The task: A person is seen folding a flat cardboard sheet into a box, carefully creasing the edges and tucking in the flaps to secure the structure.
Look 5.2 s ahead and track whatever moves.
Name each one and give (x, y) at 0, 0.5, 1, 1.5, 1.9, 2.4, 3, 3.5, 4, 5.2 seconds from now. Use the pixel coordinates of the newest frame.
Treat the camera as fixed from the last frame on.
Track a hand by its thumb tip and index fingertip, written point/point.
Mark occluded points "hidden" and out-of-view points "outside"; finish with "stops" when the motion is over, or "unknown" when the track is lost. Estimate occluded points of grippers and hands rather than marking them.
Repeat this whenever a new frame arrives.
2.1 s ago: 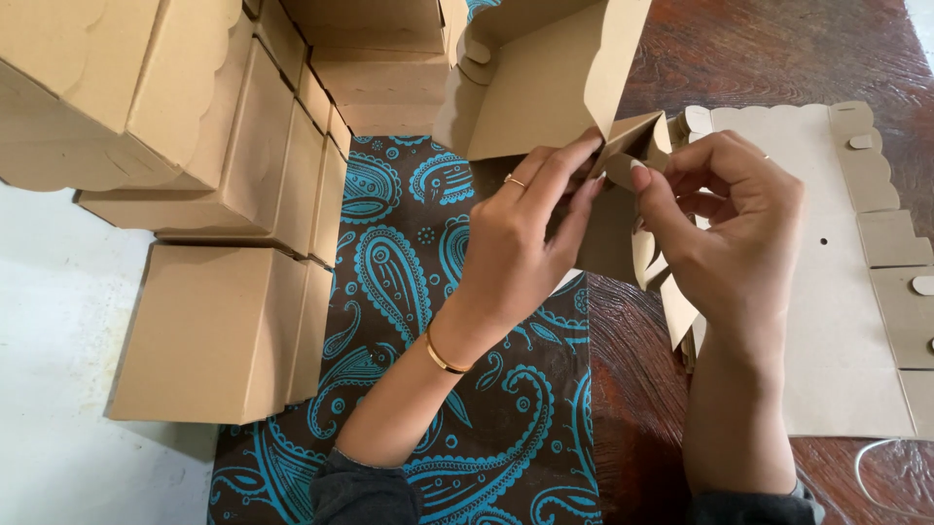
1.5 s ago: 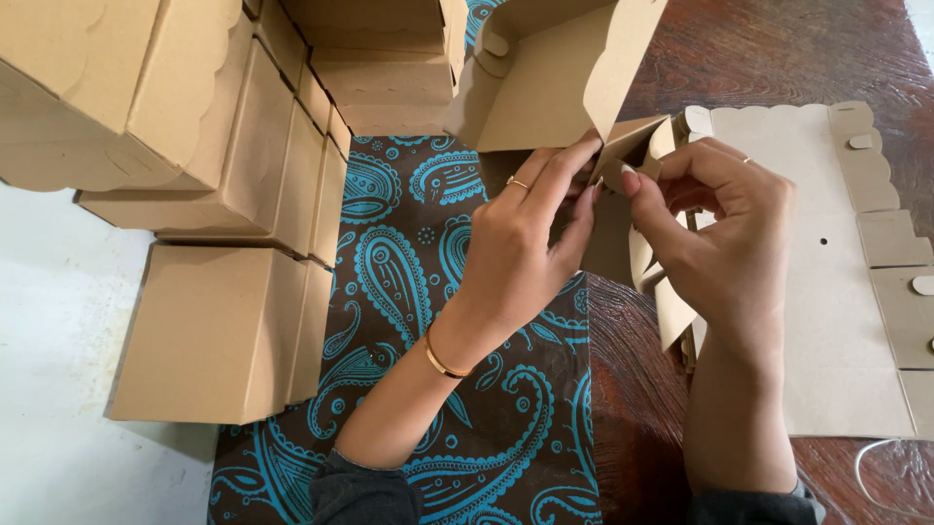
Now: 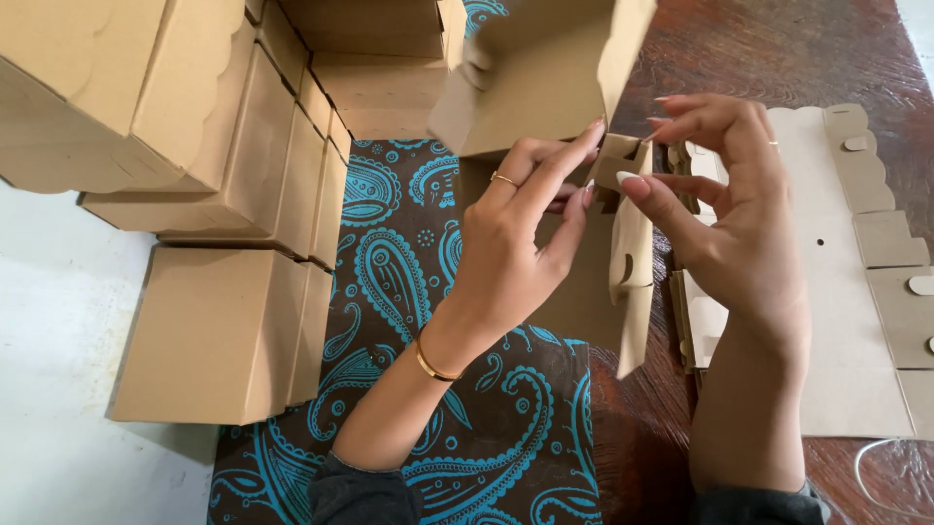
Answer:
brown cardboard box with scalloped lid: (555, 168) (546, 189) (550, 174) (551, 174) (554, 172) (551, 174) (554, 177) (543, 187) (651, 168) (617, 182)
left hand: (579, 190)/(598, 134) (599, 195)/(613, 134) (594, 194)/(610, 141) (584, 195)/(614, 143) (596, 205)/(615, 145) (614, 216)/(624, 148) (588, 209)/(611, 137) (600, 220)/(614, 144) (548, 159)/(528, 96) (567, 190)/(582, 133)
right hand: (628, 178)/(661, 140) (632, 185)/(624, 144) (634, 197)/(668, 162) (621, 201)/(662, 153) (624, 201)/(655, 140) (623, 197)/(624, 154) (641, 189)/(637, 144) (605, 199)/(606, 163) (748, 136)/(758, 130) (640, 137)/(606, 174)

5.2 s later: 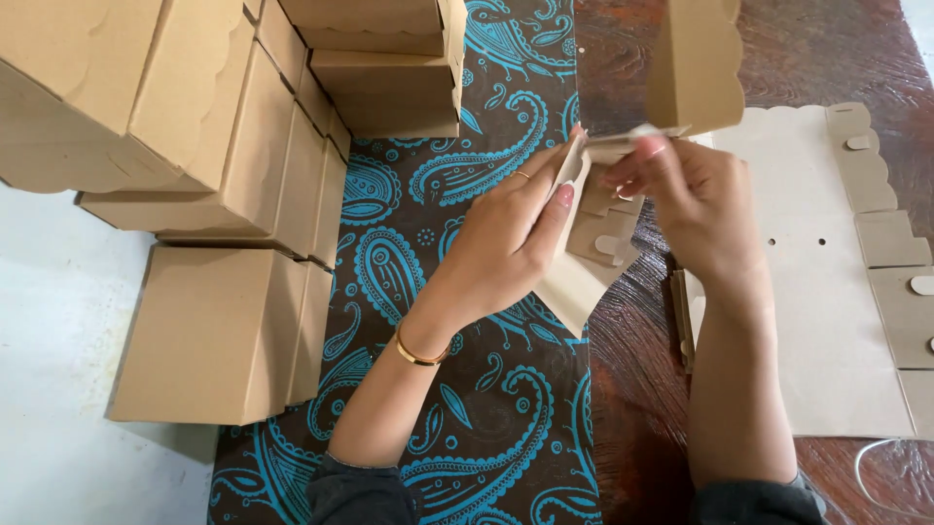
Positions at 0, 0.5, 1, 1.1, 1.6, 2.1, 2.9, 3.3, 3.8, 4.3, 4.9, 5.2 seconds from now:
brown cardboard box with scalloped lid: (620, 182) (612, 175) (604, 190) (604, 182) (619, 160) (633, 153) (671, 189) (628, 240) (585, 291) (582, 291) (563, 291) (591, 248)
left hand: (570, 190)/(585, 132) (544, 167)/(537, 172) (579, 190)/(547, 214) (585, 190)/(548, 215) (576, 181)/(544, 205) (568, 175)/(542, 204) (575, 201)/(581, 116) (568, 205)/(587, 136) (557, 226)/(569, 206) (550, 229)/(566, 213) (547, 226)/(570, 225) (561, 160)/(548, 133)
right hand: (644, 137)/(608, 174) (636, 159)/(642, 150) (594, 202)/(587, 176) (594, 207)/(585, 177) (594, 212)/(597, 174) (588, 214)/(589, 174) (606, 206)/(604, 168) (601, 196)/(604, 187) (617, 234)/(609, 193) (614, 227)/(602, 195) (611, 236)/(602, 214) (660, 177)/(643, 177)

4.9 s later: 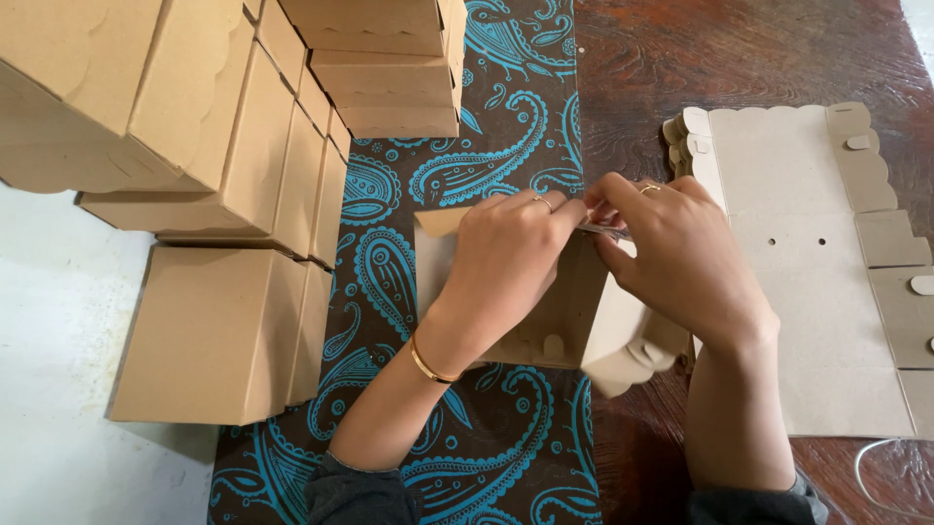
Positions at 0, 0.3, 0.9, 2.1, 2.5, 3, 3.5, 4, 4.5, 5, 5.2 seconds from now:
brown cardboard box with scalloped lid: (562, 292) (590, 248) (613, 168) (503, 248) (503, 274) (504, 272) (503, 275) (496, 270) (496, 263) (499, 266) (503, 266)
left hand: (546, 227)/(569, 225) (560, 161)/(547, 134) (413, 136)/(519, 137) (534, 181)/(528, 188) (541, 202)/(546, 178) (546, 195)/(551, 170) (542, 202)/(552, 169) (544, 204)/(554, 172) (538, 196)/(552, 154) (545, 201)/(560, 159) (553, 203)/(573, 174)
right hand: (610, 237)/(602, 214) (660, 178)/(642, 178) (745, 112)/(737, 134) (570, 197)/(582, 197) (575, 182)/(584, 202) (580, 180)/(581, 197) (573, 186)/(577, 205) (566, 176)/(571, 193) (574, 164)/(594, 134) (572, 172)/(580, 131) (566, 183)/(579, 137)

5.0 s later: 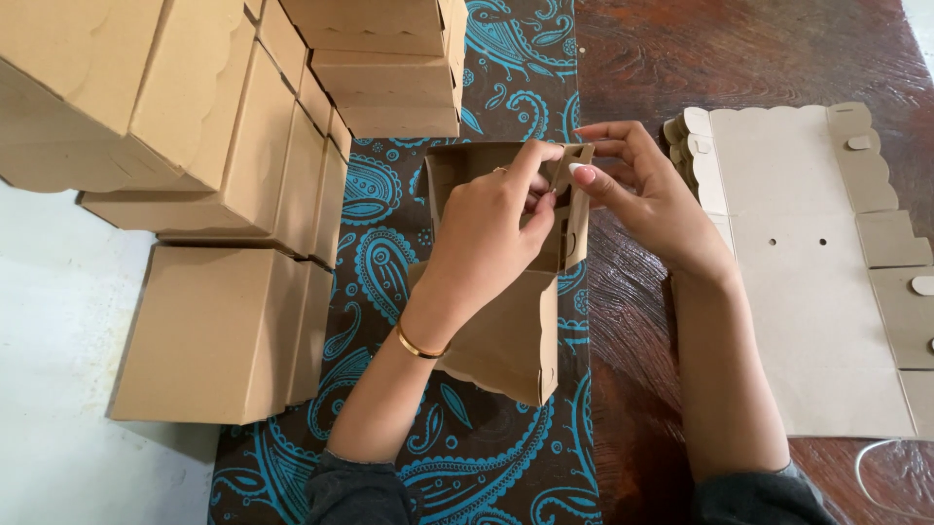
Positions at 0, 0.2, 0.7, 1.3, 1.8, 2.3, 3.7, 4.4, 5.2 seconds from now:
brown cardboard box with scalloped lid: (499, 265) (503, 265) (610, 219) (601, 219) (610, 248) (605, 255) (583, 259) (580, 250) (584, 247)
left hand: (546, 201)/(560, 158) (554, 202)/(574, 174) (520, 137)/(496, 83) (560, 178)/(516, 87) (607, 228)/(563, 110) (575, 264)/(590, 144) (558, 178)/(534, 190) (556, 173)/(531, 191) (562, 160)/(544, 174)
right hand: (572, 171)/(580, 131) (567, 182)/(580, 136) (713, 119)/(672, 104) (712, 111)/(698, 94) (603, 156)/(625, 163) (658, 118)/(655, 143) (579, 162)/(575, 157) (579, 162)/(573, 154) (580, 164)/(576, 148)

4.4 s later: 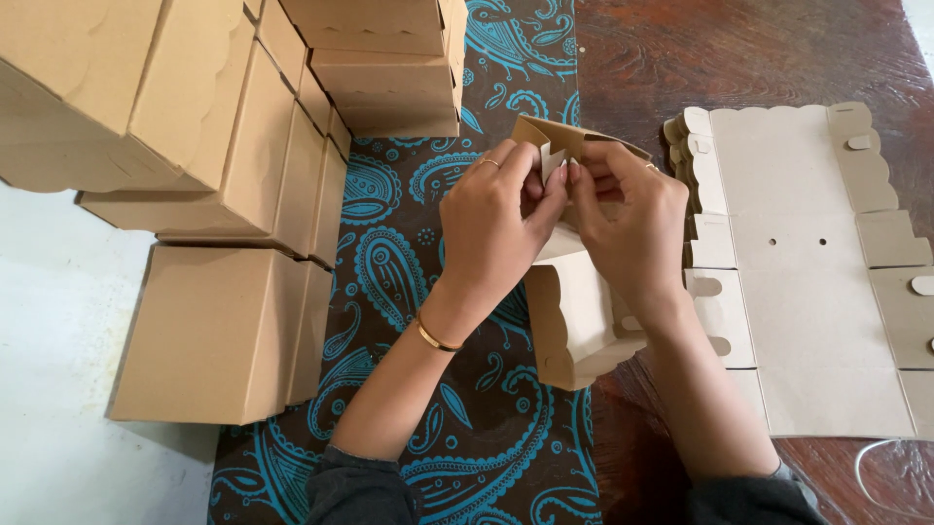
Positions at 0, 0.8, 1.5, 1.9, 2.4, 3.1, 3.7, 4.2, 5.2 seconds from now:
brown cardboard box with scalloped lid: (581, 251) (584, 248) (577, 245) (544, 197) (584, 160) (588, 168) (592, 178) (582, 187) (587, 180)
left hand: (557, 173)/(532, 191) (563, 160)/(544, 174) (574, 177)/(515, 91) (469, 114)/(453, 84) (492, 119)/(477, 89) (454, 146)/(507, 87) (519, 147)/(528, 119) (524, 149)/(526, 135) (514, 146)/(508, 105)
right hand: (580, 162)/(573, 154) (581, 164)/(576, 149) (583, 191)/(553, 139) (691, 149)/(670, 91) (641, 178)/(668, 83) (637, 179)/(651, 117) (663, 144)/(681, 116) (658, 135)/(687, 110) (670, 149)/(656, 161)

